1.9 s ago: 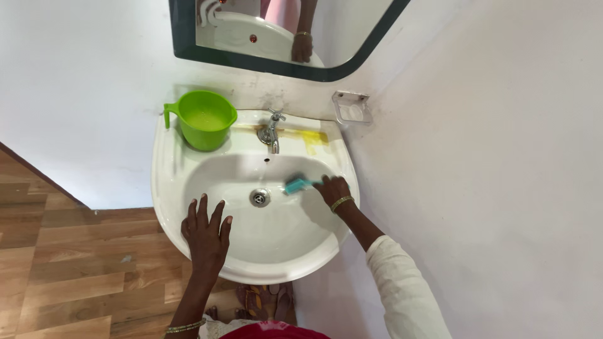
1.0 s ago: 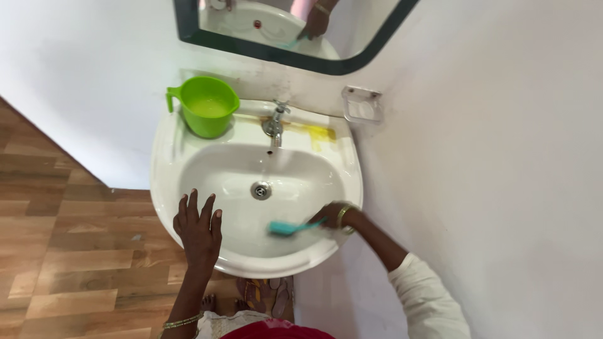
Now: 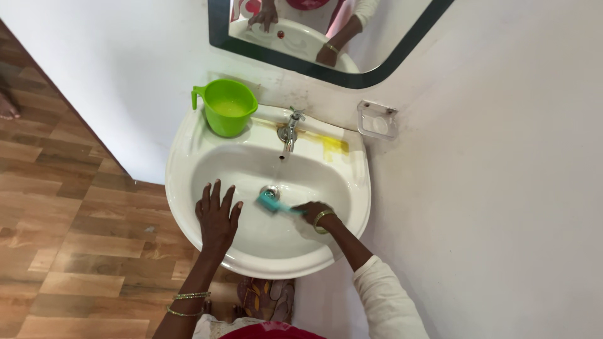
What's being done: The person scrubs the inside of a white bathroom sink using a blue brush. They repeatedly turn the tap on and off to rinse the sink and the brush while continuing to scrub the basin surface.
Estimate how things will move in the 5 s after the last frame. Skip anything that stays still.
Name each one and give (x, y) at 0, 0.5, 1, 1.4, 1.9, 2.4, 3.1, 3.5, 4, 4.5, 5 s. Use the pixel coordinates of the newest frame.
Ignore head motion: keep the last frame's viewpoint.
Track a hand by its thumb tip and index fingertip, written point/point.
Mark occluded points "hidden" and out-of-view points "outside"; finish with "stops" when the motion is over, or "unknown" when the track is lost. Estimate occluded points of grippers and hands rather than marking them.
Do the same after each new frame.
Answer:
blue scrub brush: (285, 208) (306, 197) (274, 209) (242, 234) (243, 229) (277, 208) (278, 210) (263, 225) (303, 213) (302, 207) (254, 193)
left hand: (240, 203)/(232, 187) (237, 202)/(230, 184) (239, 203)/(231, 187) (239, 202)/(232, 186) (237, 202)/(231, 186) (236, 202)/(231, 187) (234, 202)/(231, 188) (239, 201)/(234, 188) (256, 192)/(250, 178) (269, 205)/(267, 193) (259, 197)/(260, 203)
right hand: (307, 218)/(295, 208) (315, 216)/(308, 205) (279, 225)/(280, 214) (260, 248)/(252, 237) (254, 236)/(247, 224) (284, 221)/(280, 211) (291, 217)/(286, 210) (274, 239)/(268, 227) (303, 227)/(305, 223) (300, 222)/(303, 216) (257, 206)/(252, 199)

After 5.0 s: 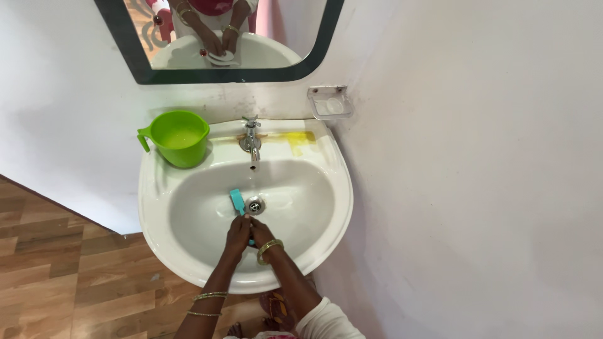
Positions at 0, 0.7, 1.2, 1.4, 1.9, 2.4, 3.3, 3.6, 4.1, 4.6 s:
blue scrub brush: (242, 213) (250, 221) (227, 217) (236, 222) (231, 229) (238, 231) (230, 217) (271, 219) (275, 219) (238, 216)
left hand: (248, 215)/(252, 219) (249, 236)/(245, 236) (223, 235)/(220, 232) (236, 237)/(229, 237) (233, 236)/(228, 252) (240, 243)/(236, 247) (231, 229)/(229, 231) (267, 236)/(264, 233) (274, 234)/(272, 230) (239, 223)/(237, 232)
right hand: (249, 224)/(244, 219) (254, 238)/(252, 214) (260, 230)/(254, 216) (265, 224)/(263, 211) (270, 220)/(277, 196) (272, 218)/(275, 200) (273, 219)/(281, 199) (273, 218)/(278, 198) (278, 218)/(285, 200) (282, 214)/(289, 198)

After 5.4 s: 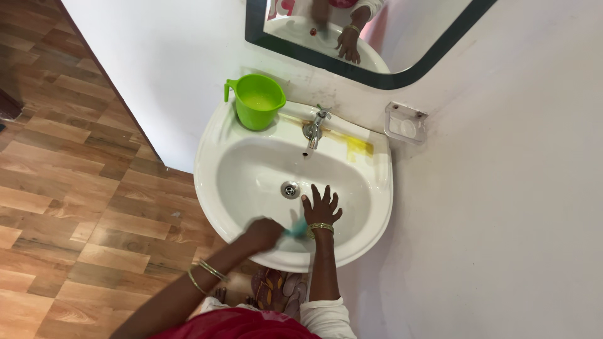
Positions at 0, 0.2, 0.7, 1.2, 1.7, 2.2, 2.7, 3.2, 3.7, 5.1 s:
blue scrub brush: (287, 233) (289, 231) (319, 207) (255, 189) (231, 174) (318, 209) (307, 227) (253, 186) (262, 189) (244, 185)
left hand: (273, 240)/(289, 235) (281, 233)/(288, 232) (307, 222)/(311, 219) (253, 195)/(245, 205) (224, 200)/(224, 198) (304, 226)/(309, 221) (297, 236)/(305, 231) (248, 194)/(244, 201) (261, 202)/(260, 203) (241, 201)/(239, 204)

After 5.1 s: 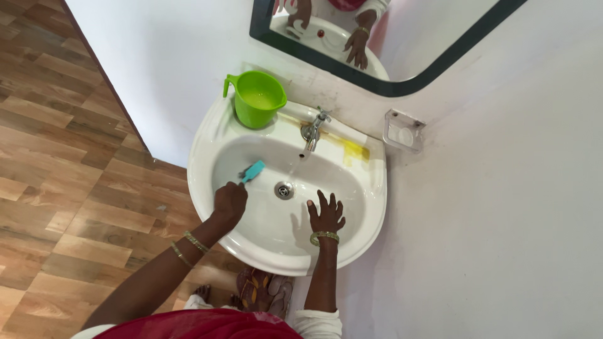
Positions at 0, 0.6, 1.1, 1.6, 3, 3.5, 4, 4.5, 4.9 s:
blue scrub brush: (242, 182) (243, 183) (260, 182) (305, 231) (285, 232) (287, 214) (293, 211) (271, 192) (277, 194)
left hand: (238, 198)/(235, 200) (242, 195)/(238, 200) (258, 192)/(255, 193) (289, 239)/(292, 237) (273, 236)/(274, 236) (278, 223)/(277, 225) (284, 225)/(281, 206) (259, 217)/(253, 187) (253, 217)/(252, 186)
right hand: (307, 203)/(319, 192) (307, 202)/(318, 192) (310, 206)/(322, 196) (311, 206)/(323, 195) (313, 211)/(323, 199) (310, 210)/(320, 197) (303, 217)/(306, 206) (264, 207)/(261, 204) (274, 207)/(276, 201)

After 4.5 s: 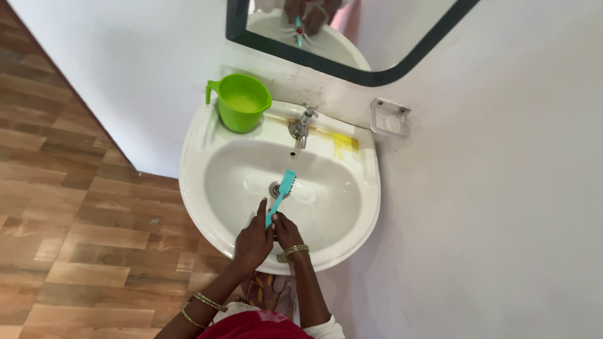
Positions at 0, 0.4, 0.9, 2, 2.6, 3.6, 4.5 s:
blue scrub brush: (279, 200) (282, 199) (340, 201) (295, 196) (301, 173) (240, 196) (290, 205)
left hand: (273, 227)/(262, 198) (268, 229)/(261, 198) (243, 220)/(245, 201) (230, 218)/(234, 202) (239, 218)/(242, 203) (255, 220)/(258, 204) (277, 145)/(281, 138)
right hand: (275, 215)/(270, 212) (282, 212)/(283, 206) (340, 218)/(343, 204) (303, 207)/(298, 194) (322, 189)/(309, 178) (266, 212)/(250, 199) (298, 216)/(292, 205)

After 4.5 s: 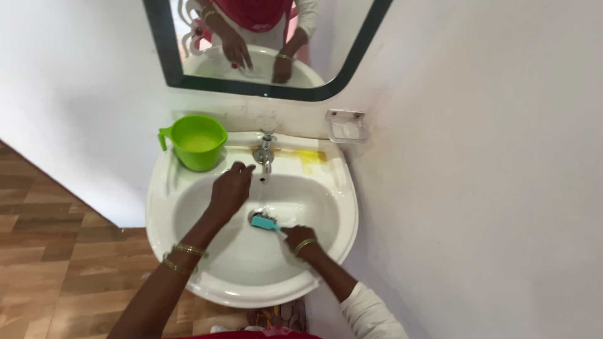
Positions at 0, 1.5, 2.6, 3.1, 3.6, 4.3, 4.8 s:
blue scrub brush: (280, 229) (270, 228) (232, 237) (265, 232) (271, 212) (297, 224) (242, 205)
left hand: (250, 177)/(253, 169) (272, 136)/(270, 132) (220, 217)/(224, 202) (232, 238)/(233, 222) (224, 256)/(221, 238) (225, 279)/(224, 260) (207, 289)/(209, 269)
right hand: (290, 238)/(282, 229) (277, 248)/(276, 231) (249, 251)/(243, 236) (283, 240)/(275, 231) (286, 225)/(279, 212) (307, 233)/(301, 223) (264, 218)/(253, 208)

